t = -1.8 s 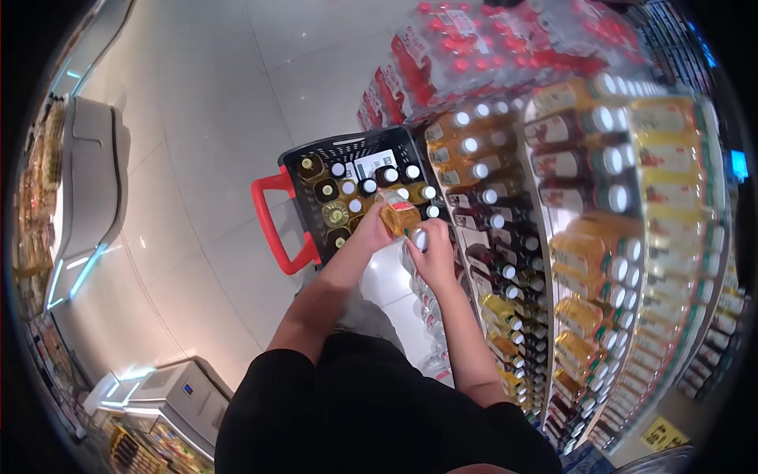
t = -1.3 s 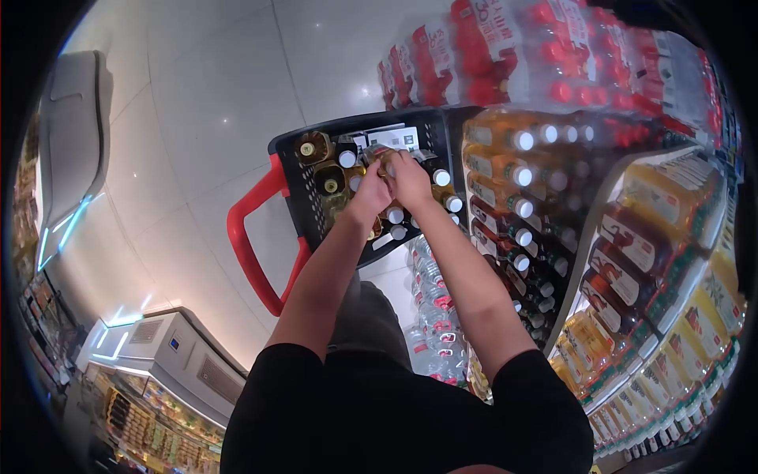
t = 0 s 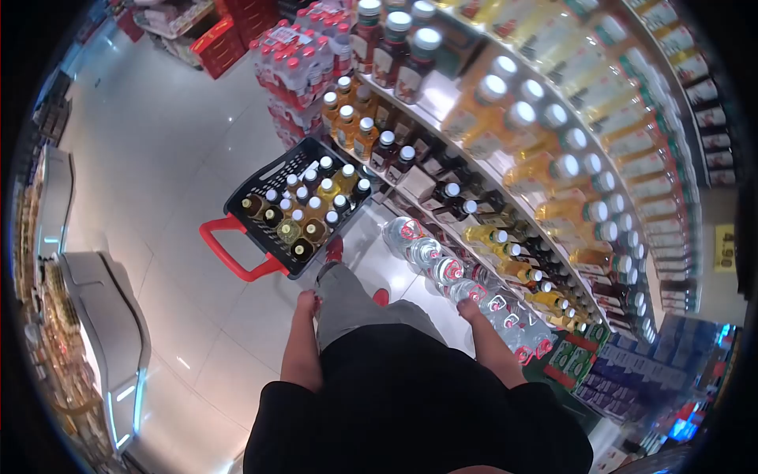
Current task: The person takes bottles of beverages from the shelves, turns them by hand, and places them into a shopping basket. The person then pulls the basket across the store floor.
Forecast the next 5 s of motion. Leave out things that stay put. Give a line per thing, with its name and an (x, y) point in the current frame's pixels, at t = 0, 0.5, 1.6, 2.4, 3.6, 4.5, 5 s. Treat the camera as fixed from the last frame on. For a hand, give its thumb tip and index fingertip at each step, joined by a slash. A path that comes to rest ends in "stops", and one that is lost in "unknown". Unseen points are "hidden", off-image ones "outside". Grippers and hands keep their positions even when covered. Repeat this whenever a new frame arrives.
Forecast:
pale yellow tea bottle with green neck label: hidden (595, 84) (595, 84) (595, 84) (610, 96) (517, 120) (527, 159)
left hand: (314, 290)/(317, 291) (347, 284)/(345, 283) (363, 298)/(356, 293) (361, 234)/(352, 233) (356, 190)/(349, 194) (482, 104)/(553, 134) (523, 192)/(558, 182)
right hand: (456, 306)/(458, 308) (458, 356)/(458, 357) (455, 331)/(453, 330) (652, 94)/(655, 76) (668, 67)/(676, 58) (636, 47)/(601, 14) (615, 159)/(627, 112)

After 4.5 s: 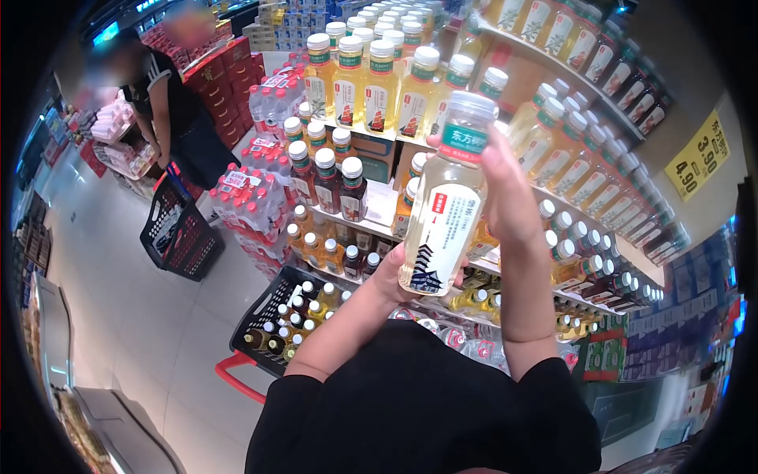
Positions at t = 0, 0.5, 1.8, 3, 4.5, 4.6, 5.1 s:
pale yellow tea bottle with green neck label: (448, 201) (469, 230) (482, 331) (474, 343) (471, 347) (469, 346) (470, 340)
left hand: (391, 249)/(459, 231) (441, 296)/(481, 257) (505, 462)/(524, 391) outside/(522, 416) outside/(522, 414) outside/(519, 415) outside/(494, 410)
right hand: (484, 146)/(460, 112) (489, 252)/(506, 187) (554, 455)/(570, 389) outside/(567, 424) outside/(563, 429) outside/(559, 428) (507, 468)/(518, 424)

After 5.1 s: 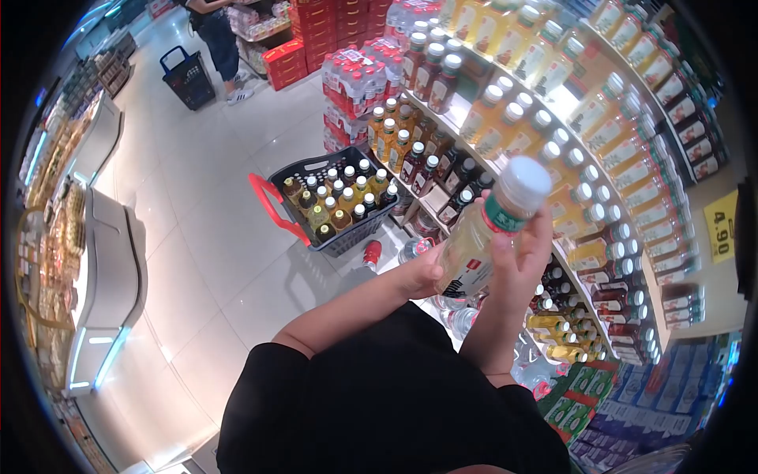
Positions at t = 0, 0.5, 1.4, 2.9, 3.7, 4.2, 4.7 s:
black shopping basket with red handle: (334, 201) (334, 201) (325, 193) (332, 189) (333, 193) (334, 197) (315, 207)
amber tea bottle with white cap: (311, 186) (311, 186) (311, 186) (328, 162) (316, 168) (305, 170) (281, 187)
pale yellow tea bottle with green neck label: (486, 235) (391, 166) (329, 145) (354, 146) (352, 168) (332, 168) (292, 174)
left hand: (444, 272)/(491, 235) (365, 176)/(390, 170) (257, 174)/(247, 168) (265, 179)/(251, 171) (271, 192)/(264, 193) (263, 195)/(260, 195) (246, 222)/(246, 221)
right hand: (494, 232)/(517, 188) (386, 158)/(403, 123) (336, 145)/(336, 137) (276, 217)/(274, 211) (261, 218)/(272, 216) (260, 221)/(269, 218) (248, 249)/(255, 243)

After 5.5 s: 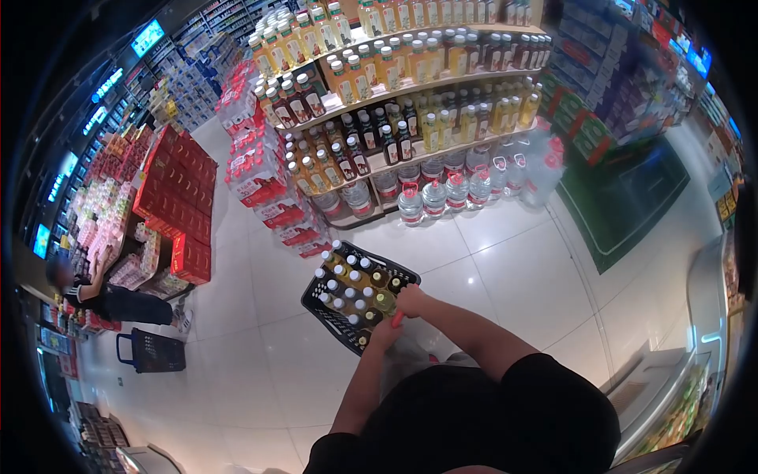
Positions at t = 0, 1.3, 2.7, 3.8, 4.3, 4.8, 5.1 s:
black shopping basket with red handle: (356, 295) (335, 284) (321, 285) (293, 286) (284, 290) (275, 283) (257, 283)
amber tea bottle with white cap: (328, 300) (308, 291) (298, 300) (273, 301) (267, 307) (257, 299) (241, 298)
pale yellow tea bottle with green neck label: (330, 261) (306, 257) (288, 268) (262, 271) (256, 276) (249, 270) (234, 271)
left hand: (404, 327)/(399, 325) (387, 308)/(384, 311) (381, 291)/(377, 295) (350, 287)/(347, 290) (344, 289)/(342, 292) (331, 289)/(327, 292) (304, 290)/(300, 292)
right hand: (410, 313)/(410, 308) (392, 298)/(391, 292) (383, 282)/(378, 274) (348, 277)/(345, 270) (341, 281)/(338, 273) (324, 280)/(320, 272) (300, 281)/(297, 273)

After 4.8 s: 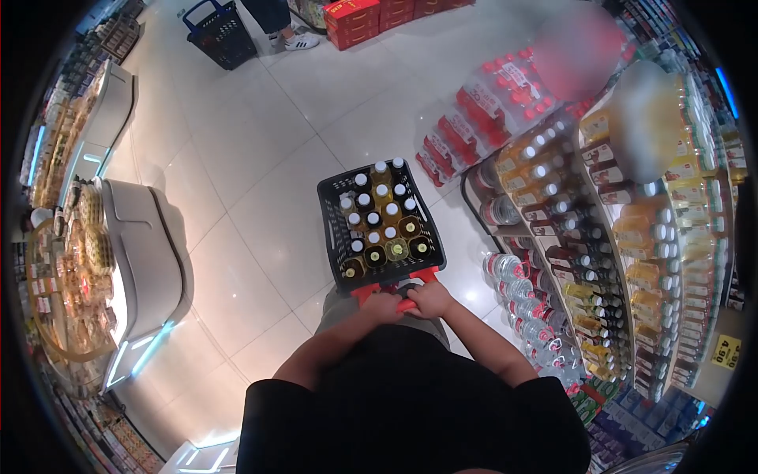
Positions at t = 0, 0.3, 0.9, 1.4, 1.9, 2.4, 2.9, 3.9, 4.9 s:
black shopping basket with red handle: (379, 225) (368, 198) (323, 118) (349, 61) (389, 30) (411, 17) outside outside outside
amber tea bottle with white cap: (347, 207) (336, 182) (305, 102) (335, 44) (376, 13) (404, 0) outside outside outside
pale yellow tea bottle with green neck label: (380, 175) (368, 150) (339, 82) (367, 32) (407, 11) (432, 4) outside outside outside
left hand: (401, 314)/(395, 305) (387, 284)/(382, 275) (326, 186)/(323, 180) (326, 106)/(324, 102) (340, 57)/(339, 51) (355, 27)/(357, 23) outside outside outside
right hand: (408, 311)/(417, 298) (396, 279)/(405, 266) (335, 186)/(347, 176) (334, 109)/(347, 106) (347, 52)/(358, 54) (364, 19)/(372, 25) outside/(399, 3) outside outside

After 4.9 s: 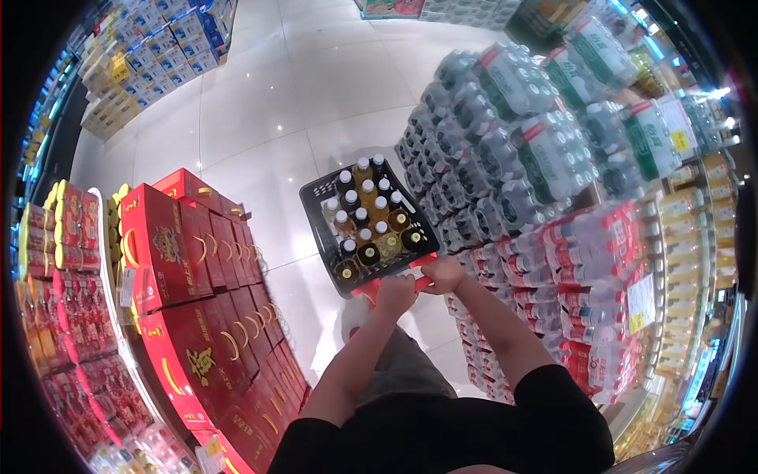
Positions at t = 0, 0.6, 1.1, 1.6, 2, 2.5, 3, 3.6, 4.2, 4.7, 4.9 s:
black shopping basket with red handle: (367, 224) (348, 144) (330, 105) (311, 74) (312, 54) (329, 26) (349, 7) outside outside outside outside
amber tea bottle with white cap: (335, 210) (319, 131) (304, 94) (293, 64) (297, 45) (317, 17) outside outside outside outside outside
pale yellow tea bottle with green neck label: (364, 172) (347, 102) (332, 71) (320, 46) (324, 30) (343, 9) outside outside outside outside outside
left hand: (416, 289)/(408, 285) (377, 208)/(367, 199) (353, 156)/(342, 150) (328, 116)/(323, 110) (321, 88)/(318, 82) (321, 53)/(318, 48) (330, 25)/(330, 20) outside outside outside outside
right hand: (421, 288)/(431, 276) (381, 206)/(391, 193) (354, 157)/(366, 145) (334, 113)/(344, 102) (327, 83)/(337, 75) (324, 50)/(337, 46) (333, 25)/(345, 23) (354, 2)/(365, 2) outside outside outside

